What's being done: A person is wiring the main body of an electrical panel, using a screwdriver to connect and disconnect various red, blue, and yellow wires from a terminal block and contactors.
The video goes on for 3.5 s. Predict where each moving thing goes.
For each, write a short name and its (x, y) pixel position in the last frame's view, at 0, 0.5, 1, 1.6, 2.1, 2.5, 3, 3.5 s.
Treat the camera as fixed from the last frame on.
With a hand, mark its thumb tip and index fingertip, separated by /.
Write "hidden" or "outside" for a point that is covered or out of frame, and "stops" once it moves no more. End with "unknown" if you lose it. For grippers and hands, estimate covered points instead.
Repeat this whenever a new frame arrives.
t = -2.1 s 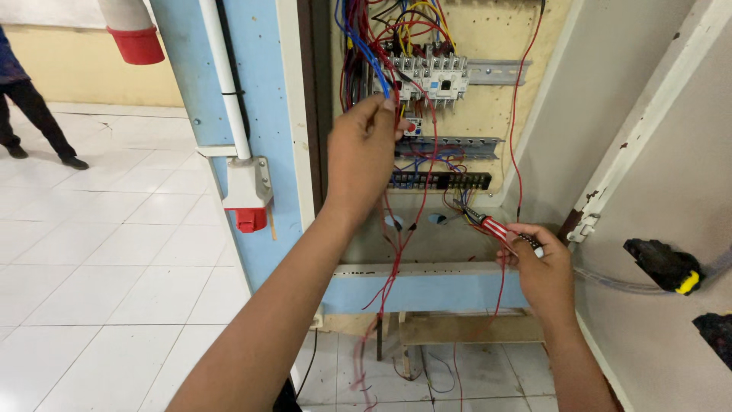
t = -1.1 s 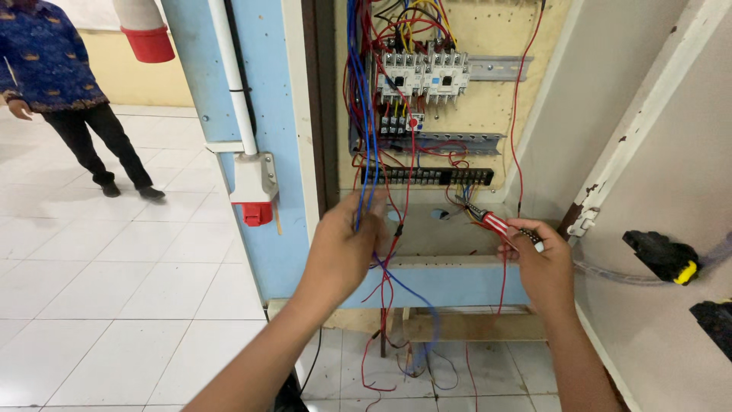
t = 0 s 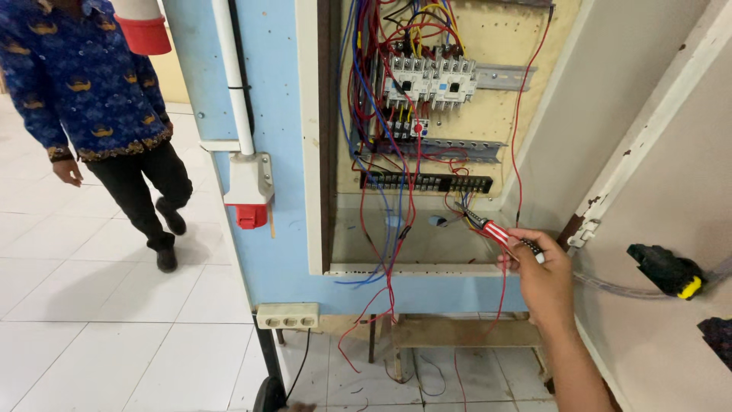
red, white and black screwdriver: (495, 232) (502, 224) (471, 212) (442, 219) (443, 216) (444, 217) (447, 217) (451, 224)
long red wires with taped splice: (404, 232) (404, 232) (404, 232) (404, 232) (404, 232) (404, 232) (376, 160) (418, 256)
right hand: (513, 242)/(510, 230) (519, 233)/(517, 223) (492, 209)/(491, 203) (432, 182)/(422, 174) (433, 178)/(423, 171) (436, 180)/(425, 172) (440, 181)/(431, 170) (440, 185)/(430, 180)

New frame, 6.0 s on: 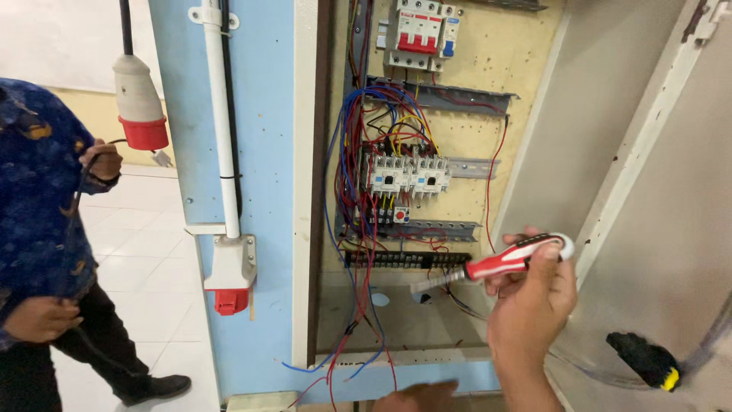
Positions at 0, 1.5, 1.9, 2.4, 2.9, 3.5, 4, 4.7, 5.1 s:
red, white and black screwdriver: (494, 265) (473, 199) (471, 203) (465, 196) (468, 196) (475, 180) (471, 182) (454, 187) (448, 192)
right hand: (545, 243)/(526, 235) (487, 221)/(499, 213) (486, 222)/(496, 216) (467, 217)/(469, 209) (485, 199)/(484, 195) (497, 185)/(503, 175) (484, 188)/(493, 205) (469, 195)/(471, 176) (464, 202)/(473, 184)

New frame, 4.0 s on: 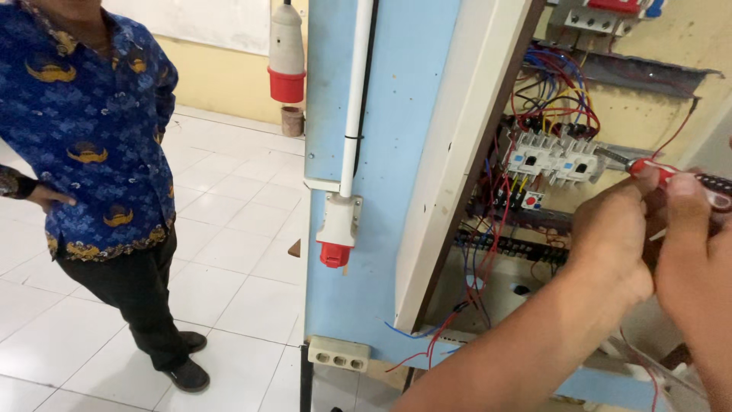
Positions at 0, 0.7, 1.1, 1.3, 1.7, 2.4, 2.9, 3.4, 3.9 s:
red, white and black screwdriver: (657, 173) (650, 176) (652, 182) (654, 180) (686, 175) (645, 180) (644, 183) (639, 185) (634, 186)
left hand: (659, 178)/(658, 178) outside/(419, 364) (433, 411)/(429, 389) (519, 345)/(530, 337) (673, 204)/(655, 167) (641, 209)/(628, 176) (638, 211)/(625, 179) stops
right hand: (684, 183)/(678, 204) (674, 188)/(679, 165) (671, 197)/(703, 177) (692, 177)/(710, 174) (724, 191)/outside (677, 193)/(693, 181) (672, 198)/(686, 189) (663, 204)/(677, 195) (642, 211)/(653, 198)

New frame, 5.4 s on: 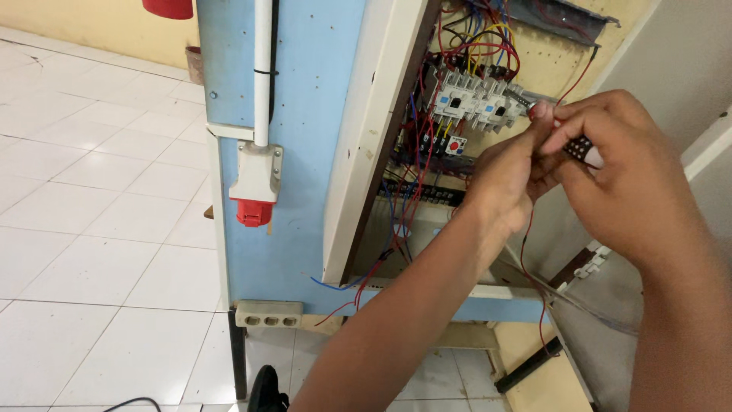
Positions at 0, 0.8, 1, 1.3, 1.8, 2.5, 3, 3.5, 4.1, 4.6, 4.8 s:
red, white and black screwdriver: (549, 124) (553, 117) (552, 124) (561, 117) (568, 119) (547, 118) (551, 119) (547, 119) (534, 114) (538, 113) (552, 109)
left hand: (548, 104)/(554, 122) (553, 96)/(564, 115) (557, 104)/(575, 119) (557, 98)/(572, 116) (563, 123)/(573, 122) (549, 126)/(559, 118) (550, 125)/(557, 125) (548, 127)/(560, 126) (540, 106)/(554, 112) (551, 99)/(556, 111) (541, 91)/(562, 99)
right hand: (561, 161)/(547, 142) (579, 149)/(581, 101) (574, 151)/(587, 103) (572, 135)/(574, 104) (609, 124)/(603, 112) (583, 130)/(575, 119) (584, 134)/(575, 125) (582, 136)/(572, 130) (554, 132)/(545, 115) (551, 139)/(541, 101) (582, 102)/(599, 98)

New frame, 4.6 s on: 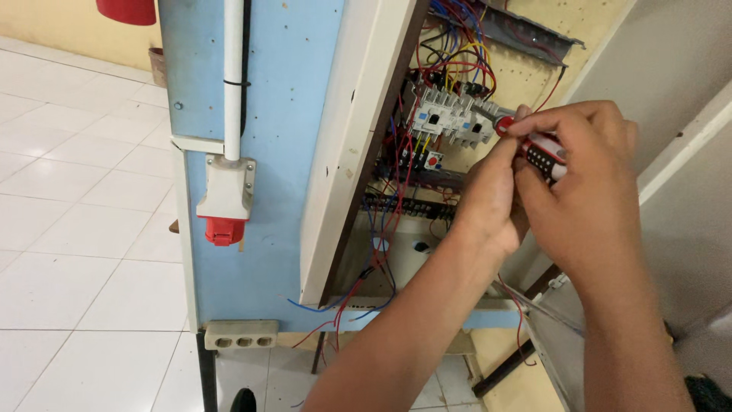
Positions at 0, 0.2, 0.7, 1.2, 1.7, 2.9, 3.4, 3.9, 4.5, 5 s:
red, white and black screwdriver: (517, 134) (529, 131) (530, 132) (531, 137) (529, 140) (529, 126) (530, 128) stops
right hand: (532, 162)/(521, 124) (560, 126)/(576, 122) (545, 149)/(571, 128) (548, 156)/(572, 141) (546, 158)/(569, 141) (544, 130)/(553, 121) (553, 137)/(556, 117) (550, 156)/(553, 103) (539, 151)/(560, 90) (538, 146)/(562, 97)

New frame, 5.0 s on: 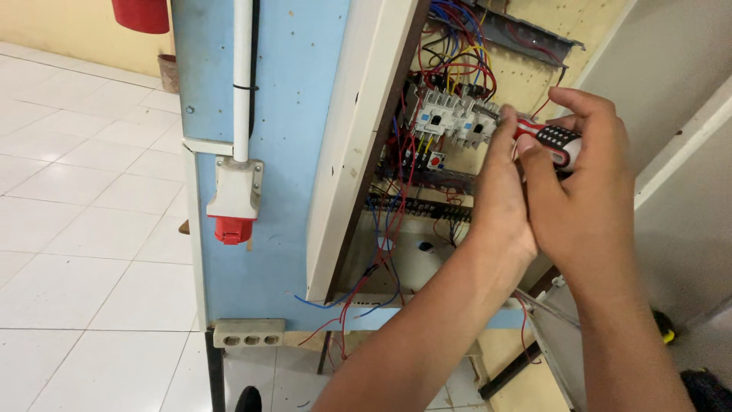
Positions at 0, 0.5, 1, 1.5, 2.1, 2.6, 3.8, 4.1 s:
red, white and black screwdriver: (524, 128) (550, 191) (483, 246) (466, 247) (476, 246) (524, 181) (495, 145) (490, 139)
short yellow wire: (471, 49) (471, 49) (477, 62) (481, 73) (461, 44) (494, 51) stops
left hand: (516, 117)/(536, 134) (538, 197)/(550, 175) (462, 86)/(475, 86) (496, 64)/(491, 59) (467, 27)/(482, 39) (495, 154)/(524, 149) (474, 137)/(478, 133) (470, 116)/(480, 141)
right hand: (534, 142)/(557, 95) (536, 229)/(570, 196) (480, 262)/(479, 239) (471, 268)/(469, 242) (477, 267)/(481, 247) (537, 199)/(550, 182) (505, 157)/(516, 149) (496, 156)/(496, 153)

